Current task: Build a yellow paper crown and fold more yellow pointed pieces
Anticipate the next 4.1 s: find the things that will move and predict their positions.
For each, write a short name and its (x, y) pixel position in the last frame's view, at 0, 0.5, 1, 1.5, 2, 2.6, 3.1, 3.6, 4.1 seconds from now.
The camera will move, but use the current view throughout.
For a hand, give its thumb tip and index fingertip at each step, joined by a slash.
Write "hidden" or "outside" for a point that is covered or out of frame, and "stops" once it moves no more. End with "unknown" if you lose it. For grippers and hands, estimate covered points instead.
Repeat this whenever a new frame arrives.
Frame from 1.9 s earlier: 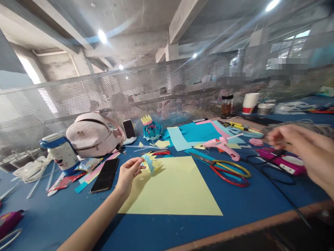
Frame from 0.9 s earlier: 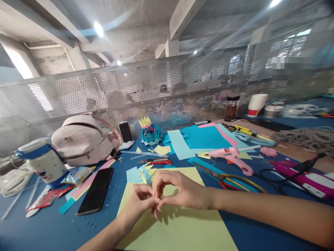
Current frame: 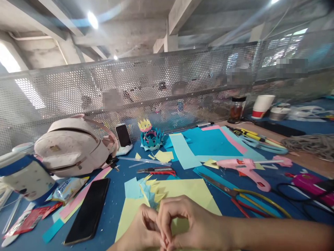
left hand: (170, 246)/(165, 249) (154, 219)/(151, 222) (159, 220)/(152, 231) (161, 224)/(151, 240) (160, 221)/(150, 237) (162, 221)/(155, 229) (161, 221)/(153, 235) (162, 219)/(155, 227) (164, 225)/(155, 232)
right hand: outside/(173, 243) (163, 232)/(167, 222) (165, 227)/(170, 229) (171, 234)/(168, 235) (172, 225)/(167, 231) (167, 231)/(168, 225) (173, 223)/(172, 230) (164, 229)/(167, 217) (164, 241)/(167, 227)

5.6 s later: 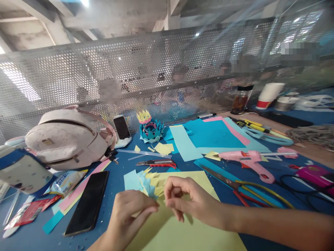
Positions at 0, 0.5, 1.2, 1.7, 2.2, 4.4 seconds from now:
yellow and light blue paper crown: (151, 184) (151, 187) (155, 175) (153, 186) (156, 193) (172, 232)
left hand: (155, 206)/(159, 208) (149, 184)/(148, 172) (155, 194)/(146, 165) (143, 185)/(152, 186) (138, 186)/(150, 189) (155, 203)/(159, 230)
right hand: (162, 204)/(167, 203) (163, 196)/(159, 206) (161, 190)/(158, 189) (167, 188)/(162, 189) (164, 180)/(165, 188) unknown

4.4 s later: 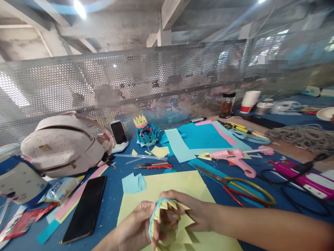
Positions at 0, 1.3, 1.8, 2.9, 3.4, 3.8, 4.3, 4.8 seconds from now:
yellow and light blue paper crown: (170, 223) (157, 190) (160, 190) (154, 205) (189, 173) (183, 118) (138, 104) (141, 116)
left hand: (153, 200)/(158, 225) (142, 192)/(149, 191) (140, 188)/(150, 189) (143, 183)/(151, 198) (146, 189)/(152, 187) stops

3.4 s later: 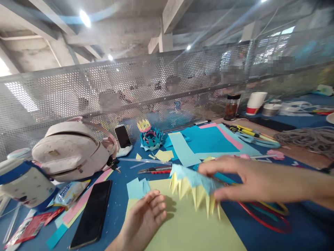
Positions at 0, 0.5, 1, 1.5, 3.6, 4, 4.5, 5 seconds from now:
yellow and light blue paper crown: (195, 187) (186, 126) (142, 111) (145, 121) (149, 122) stops
left hand: (151, 196)/(157, 194) (151, 196)/(156, 192) (150, 197)/(156, 193) (151, 198)/(157, 194) (161, 222)/outside (162, 223)/outside (160, 220)/outside (160, 221)/outside
right hand: (210, 192)/(201, 186) (190, 129)/(178, 117) (138, 107)/(139, 108) (141, 112)/(143, 112) unknown

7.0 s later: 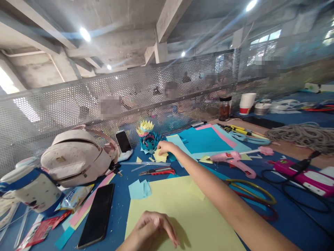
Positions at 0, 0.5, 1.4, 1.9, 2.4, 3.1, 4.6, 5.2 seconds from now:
stack of small yellow paper squares: (160, 155) (150, 174) (161, 190) (160, 188) (158, 180) stops
small folded yellow paper piece: hidden hidden hidden hidden (167, 192) (163, 198) (169, 206) (169, 206)
left hand: (158, 215)/(174, 241) (160, 218)/(176, 242) (158, 197)/(158, 196) (161, 191)/(159, 185) (160, 189)/(162, 198) (158, 201)/(161, 201) (163, 208)/(161, 214) (163, 208)/(163, 216)
right hand: (157, 154)/(157, 150) (149, 169)/(145, 166) (165, 198)/(156, 186) (164, 192)/(161, 187) (162, 186)/(162, 188) (166, 199)/(168, 197) (166, 210)/(165, 209) (167, 211)/(164, 209)

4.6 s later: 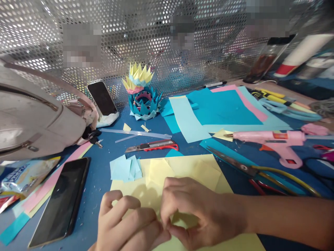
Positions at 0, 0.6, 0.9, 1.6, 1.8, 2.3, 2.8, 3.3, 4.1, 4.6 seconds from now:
small folded yellow paper piece: (175, 218) (174, 218) (173, 215) (174, 218) (173, 216) (174, 211) (173, 212) (172, 211) (168, 216) (174, 232)
right hand: (169, 225)/(168, 231) (171, 225)/(168, 230) (170, 223)/(168, 225) (172, 228)/(169, 228) (171, 225)/(167, 225) (169, 226)/(168, 222) (171, 227)/(166, 221) (168, 227)/(166, 217) (167, 213)/(160, 206) (165, 223)/(162, 205)

